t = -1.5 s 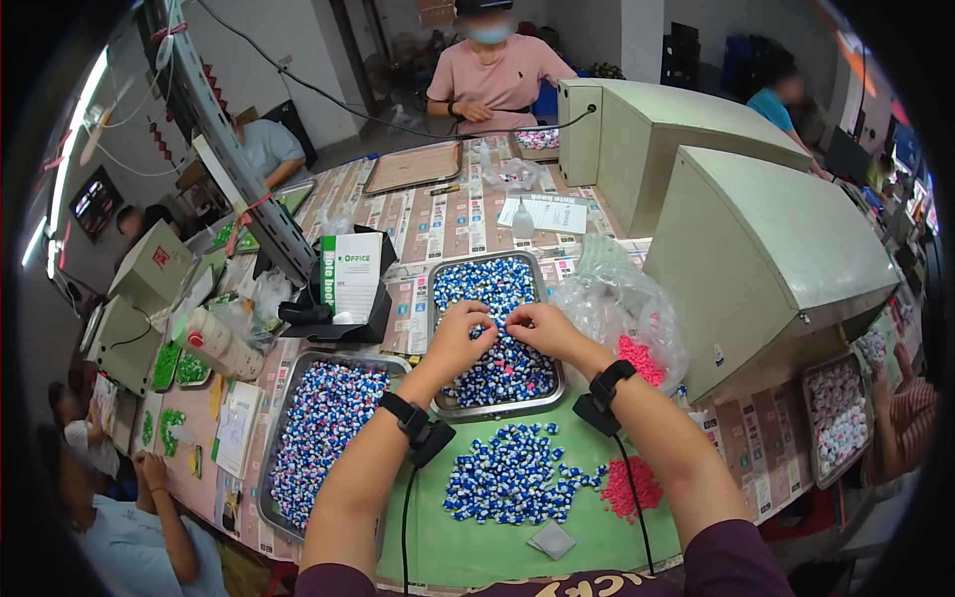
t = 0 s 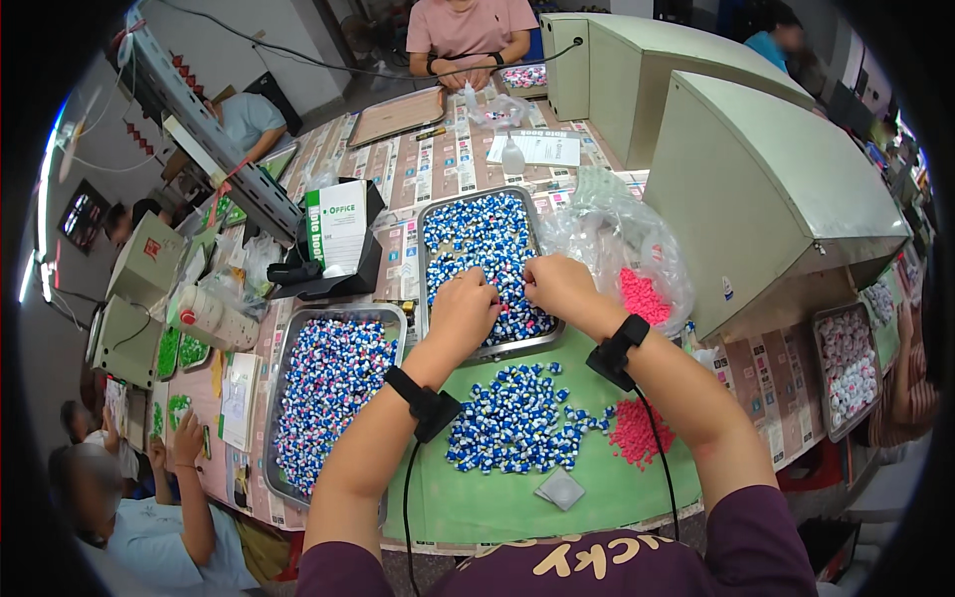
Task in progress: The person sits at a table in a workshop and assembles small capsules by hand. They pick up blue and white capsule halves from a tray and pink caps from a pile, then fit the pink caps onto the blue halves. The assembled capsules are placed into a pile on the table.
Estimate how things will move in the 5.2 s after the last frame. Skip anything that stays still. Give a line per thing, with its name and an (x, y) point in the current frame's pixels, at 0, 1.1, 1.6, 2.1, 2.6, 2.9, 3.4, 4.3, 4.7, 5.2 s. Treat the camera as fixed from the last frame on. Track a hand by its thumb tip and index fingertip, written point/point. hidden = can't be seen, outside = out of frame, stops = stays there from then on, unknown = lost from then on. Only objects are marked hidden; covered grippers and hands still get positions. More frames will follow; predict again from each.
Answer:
handful of pink caps: hidden hidden hidden hidden (548, 299) (497, 305) hidden hidden hidden (544, 256)
left hand: (498, 309)/(492, 305) (493, 309)/(493, 305) (480, 281)/(478, 281) (488, 302)/(491, 300) (474, 288)/(480, 289) (483, 313)/(484, 307) (494, 313)/(497, 308) (454, 273)/(459, 278) (477, 276)/(477, 277) (503, 268)/(500, 263)
right hand: (530, 288)/(532, 283) (536, 322)/(533, 318) (535, 326)/(530, 323) (530, 326)/(532, 322) (523, 271)/(530, 295) (503, 309)/(499, 307) (529, 313)/(523, 314) (514, 267)/(510, 264) (509, 263)/(507, 259) (525, 230)/(522, 240)

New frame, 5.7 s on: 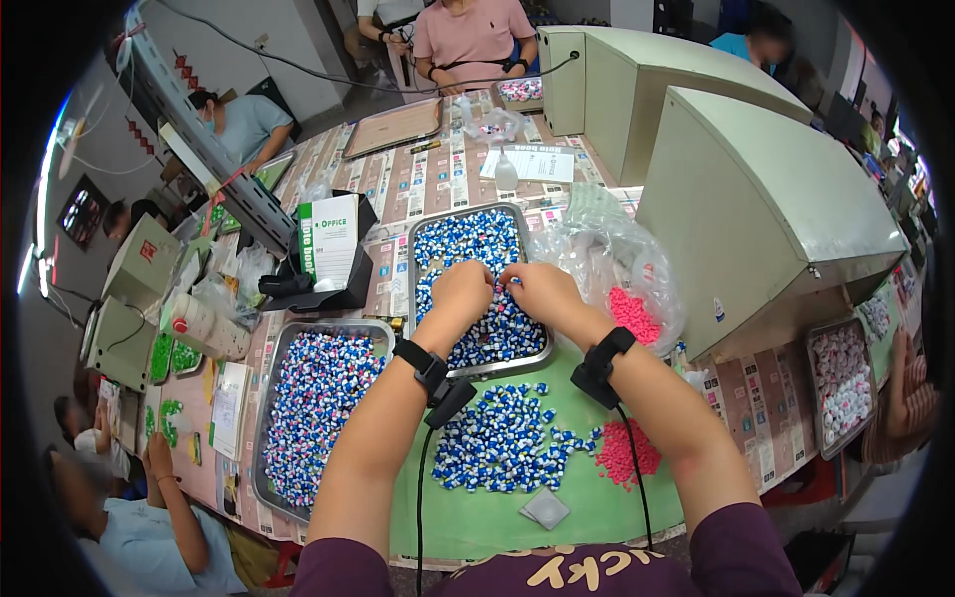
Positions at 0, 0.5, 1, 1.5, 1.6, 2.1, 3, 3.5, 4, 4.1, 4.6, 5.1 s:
handful of pink caps: (512, 281) (496, 285) (507, 281) (520, 277) (523, 276) (520, 316) (654, 377) hidden hidden hidden hidden hidden
left hand: (485, 292)/(488, 289) (493, 295)/(489, 290) (487, 295)/(483, 293) (488, 294)/(482, 292) (488, 292)/(482, 291) (501, 306)/(494, 303) (602, 297)/(619, 300) (450, 295)/(451, 289) (474, 310)/(478, 301) (477, 309)/(479, 298) (482, 307)/(482, 296) (470, 315)/(478, 298)
right hand: (510, 285)/(506, 284) (504, 291)/(499, 288) (495, 294)/(493, 291) (502, 262)/(506, 277) (514, 257)/(516, 268) (519, 267)/(488, 292) (666, 340)/(651, 341) (809, 294)/(801, 287) (814, 381)/(817, 374) (760, 390)/(764, 381) (516, 299)/(504, 295) (517, 306)/(503, 297)

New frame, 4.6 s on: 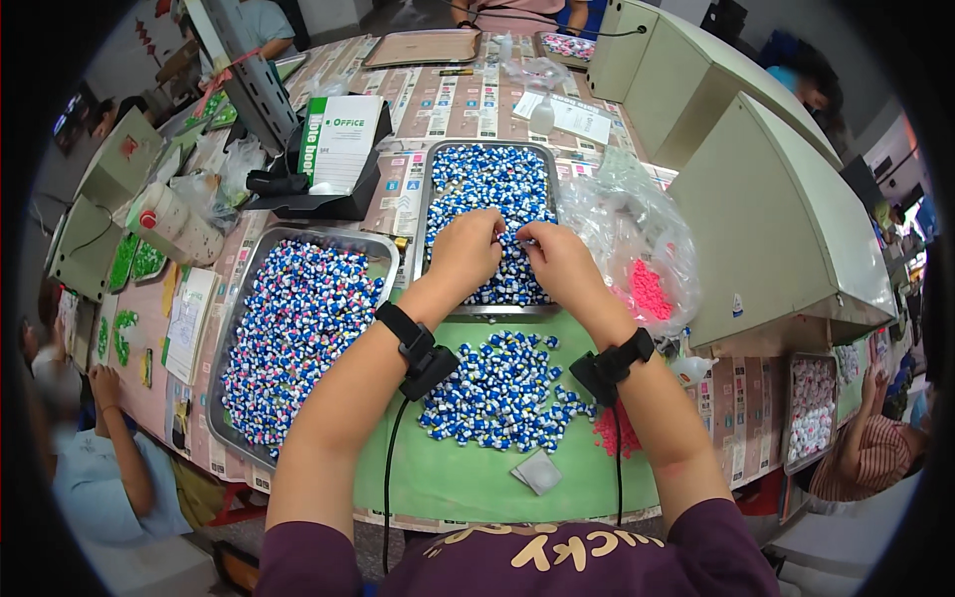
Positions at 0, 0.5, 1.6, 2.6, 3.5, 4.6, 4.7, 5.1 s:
handful of blue and white capsules: (507, 278) (507, 278) (501, 274) (503, 276) (500, 289) (508, 356) (511, 357) hidden
left hand: (494, 243)/(497, 232) (480, 250)/(492, 233) (477, 249)/(458, 226) (475, 239)/(470, 234) (484, 225)/(485, 239) (465, 367)/(468, 353) (480, 359)/(483, 347) (498, 348)/(501, 341)
right hand: (535, 242)/(522, 235) (531, 250)/(518, 238) (531, 249)/(525, 231) (539, 242)/(535, 236) (522, 236)/(509, 235) (556, 345)/(539, 337) (556, 344)/(543, 334) (534, 335)/(528, 332)

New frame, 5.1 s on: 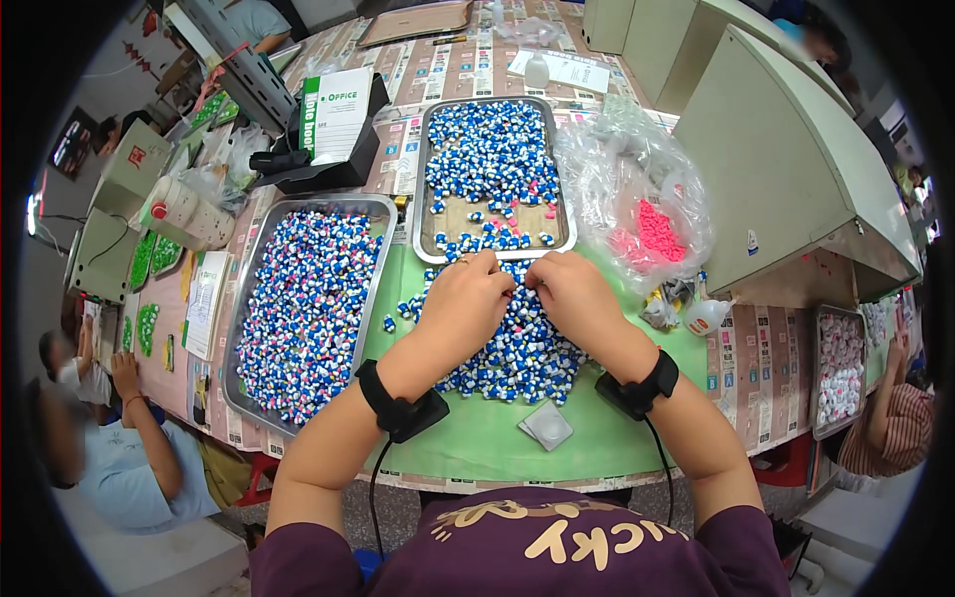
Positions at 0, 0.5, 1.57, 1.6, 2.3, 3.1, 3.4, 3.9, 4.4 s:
left hand: (503, 299)/(505, 291) (481, 295)/(475, 294) (519, 334)/(515, 328) (520, 335)/(516, 329) (493, 303)/(491, 301) (509, 323)/(505, 290) (496, 398)/(499, 379) (449, 346)/(435, 310) (444, 343)/(417, 305)
right hand: (539, 284)/(534, 281) (549, 287)/(544, 284) (553, 276)/(552, 276) (555, 272)/(553, 272) (562, 279)/(564, 278) (521, 304)/(528, 322) (531, 340)/(526, 336) (547, 342)/(535, 347) (532, 351)/(534, 346)

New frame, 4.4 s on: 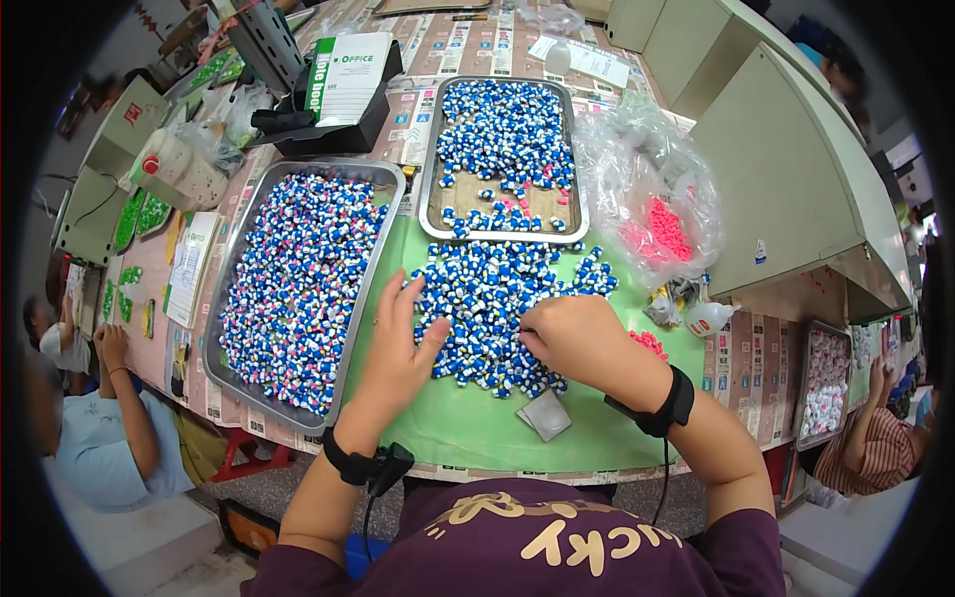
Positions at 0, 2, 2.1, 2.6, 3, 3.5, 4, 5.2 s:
left hand: (445, 322)/(418, 280) (507, 206)/(507, 201) (501, 192)/(505, 187) (510, 207)/(515, 206) (511, 211)/(512, 206) (509, 145)/(511, 153) (529, 217)/(522, 213) (491, 147)/(485, 160)
right hand: (534, 337)/(535, 333) (526, 205)/(535, 207) (533, 186)/(538, 198) (583, 157)/(585, 187) (560, 201)/(568, 198) (556, 205)/(564, 203) (558, 201)/(567, 204) (576, 140)/(573, 168)

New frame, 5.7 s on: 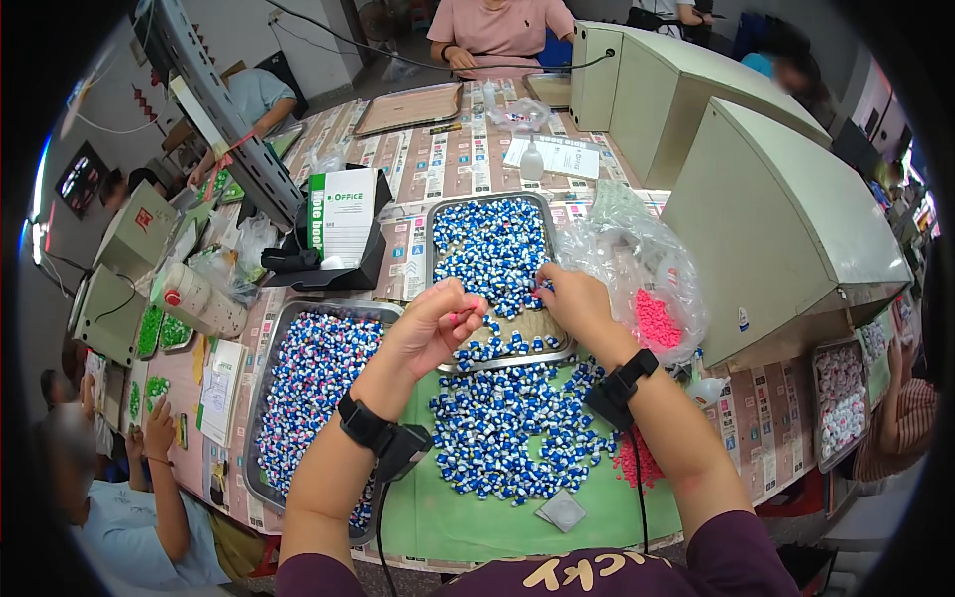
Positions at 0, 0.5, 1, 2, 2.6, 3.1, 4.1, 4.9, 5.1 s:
handful of pink caps: (460, 316) hidden hidden hidden (448, 295) (435, 296) (408, 297) (507, 282) (559, 296)
handful of pink caps: hidden hidden hidden hidden hidden (590, 295) hidden (547, 307) (578, 318)
left hand: (470, 294)/(459, 300) (518, 299)/(515, 298) (502, 310)/(502, 303) (504, 314)/(500, 311) (457, 275)/(459, 276) (477, 314)/(481, 313) (413, 276)/(420, 276) (492, 246)/(510, 243) (547, 259)/(574, 257)
right hand: (540, 290)/(543, 283) (552, 297)/(551, 294) (547, 315)/(552, 311) (537, 295)/(538, 298) (542, 314)/(540, 307) (581, 265)/(574, 281) (472, 314)/(471, 314) (550, 274)/(539, 274) (589, 283)/(580, 281)

